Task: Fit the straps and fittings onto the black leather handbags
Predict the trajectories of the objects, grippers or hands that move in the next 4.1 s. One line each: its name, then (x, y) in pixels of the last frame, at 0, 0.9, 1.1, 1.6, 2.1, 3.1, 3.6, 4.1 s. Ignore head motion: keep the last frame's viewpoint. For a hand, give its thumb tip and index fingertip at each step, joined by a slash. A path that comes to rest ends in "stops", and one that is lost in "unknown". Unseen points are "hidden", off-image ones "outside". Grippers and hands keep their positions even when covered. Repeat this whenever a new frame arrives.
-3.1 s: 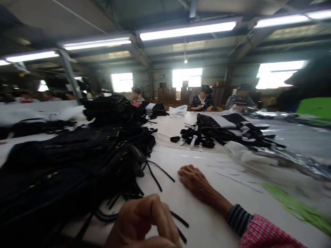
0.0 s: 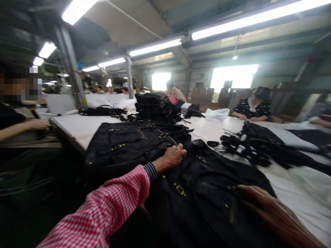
black leather handbag: (212, 196) (229, 213) outside (280, 199) (268, 176) (232, 174) (240, 177) (242, 167)
left hand: (180, 158)/(183, 158) (206, 180)/(214, 170) (228, 157)/(224, 150) (207, 157)/(209, 157) (269, 172)/(260, 170) (261, 149)/(258, 157) (249, 149)/(248, 156) (255, 147)/(252, 154)
right hand: (247, 204)/(240, 191) outside (274, 236)/(260, 223) (281, 210)/(281, 206) (269, 204)/(260, 196) (263, 152)/(266, 152) (283, 189)/(288, 193) outside

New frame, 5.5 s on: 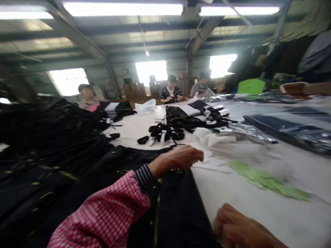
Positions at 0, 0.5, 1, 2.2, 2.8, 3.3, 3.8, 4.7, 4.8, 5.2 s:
black leather handbag: (150, 203) (139, 195) (130, 189) (132, 228) (138, 225) (141, 223) (131, 221) (133, 190) (132, 189) (131, 196)

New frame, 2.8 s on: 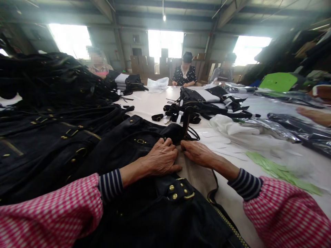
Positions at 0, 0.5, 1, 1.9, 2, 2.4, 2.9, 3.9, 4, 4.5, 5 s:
black leather handbag: (155, 186) (158, 185) (152, 182) (155, 158) (154, 157) (152, 163) (150, 171) (153, 181) (155, 183) (152, 176) (157, 173)
left hand: (181, 168)/(173, 158) (181, 167)/(173, 157) (183, 165)/(190, 164) (184, 163)/(188, 166) (184, 164)/(186, 167) (182, 163)/(184, 167) (181, 163)/(182, 164) (180, 167)/(180, 164) (180, 166)/(179, 164) (182, 163)/(178, 160) (183, 152)/(184, 153)
right hand: (188, 151)/(183, 150) (189, 149)/(187, 150) (195, 169)/(194, 172) (257, 159)/(258, 162) (256, 158)/(255, 161) (262, 156)/(263, 160) (258, 147)/(263, 152) (190, 156)/(191, 160) (194, 167)/(192, 166) (195, 162)/(191, 163) (193, 154)/(191, 158)

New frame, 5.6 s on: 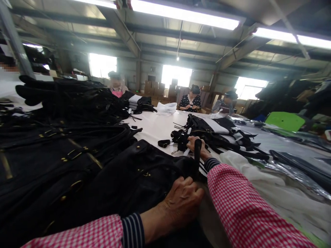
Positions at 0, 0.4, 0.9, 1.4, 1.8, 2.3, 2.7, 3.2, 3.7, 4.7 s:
black leather handbag: (145, 200) (158, 231) (161, 217) (161, 213) (162, 213) (163, 214) (159, 230) (159, 239) outside (156, 241)
bundled black strap with clasps: hidden (260, 188) outside outside outside outside outside outside outside outside
left hand: (196, 202)/(198, 200) (196, 197)/(196, 199) (201, 195)/(201, 203) (197, 196)/(196, 204) stops

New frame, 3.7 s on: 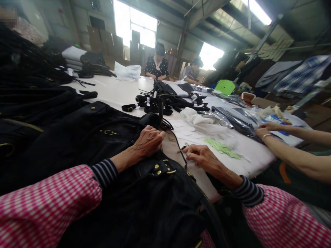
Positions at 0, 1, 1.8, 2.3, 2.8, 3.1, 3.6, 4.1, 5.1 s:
black leather handbag: (132, 176) (129, 172) (131, 167) (135, 175) (137, 177) (139, 176) (138, 175) (132, 160) (137, 168)
bundled black strap with clasps: (209, 172) (225, 176) (220, 171) (199, 165) (198, 164) (198, 163) (193, 170) (191, 167) (191, 166)
left hand: (159, 140)/(160, 141) (160, 139)/(159, 141) (158, 135)/(154, 138) (157, 135)/(155, 138) (156, 136)/(156, 138) (157, 136)/(155, 138) (156, 140)/(157, 141) (157, 137)/(157, 138) (165, 135)/(167, 136)
right hand: (189, 156)/(191, 160) (210, 162)/(215, 166) (201, 151)/(199, 150) (175, 149)/(174, 152) (173, 148)/(174, 150) (173, 148)/(174, 149) (169, 147)/(169, 148) (178, 145)/(175, 146) (170, 126)/(171, 130)

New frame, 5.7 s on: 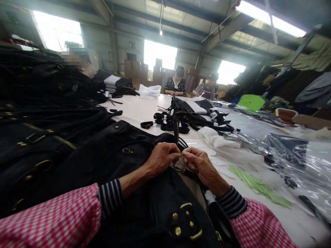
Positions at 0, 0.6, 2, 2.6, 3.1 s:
bundled black strap with clasps: (213, 205) (212, 205) (213, 205) (219, 212) (216, 203)
left hand: (180, 155)/(181, 158) (180, 154)/(180, 157) (178, 158)/(178, 162) (182, 159)/(182, 160) (180, 201)/(188, 203)
right hand: (184, 152)/(184, 157) (183, 152)/(183, 156) (182, 158)/(183, 161) (189, 152)/(188, 152) (207, 196)/(206, 185)

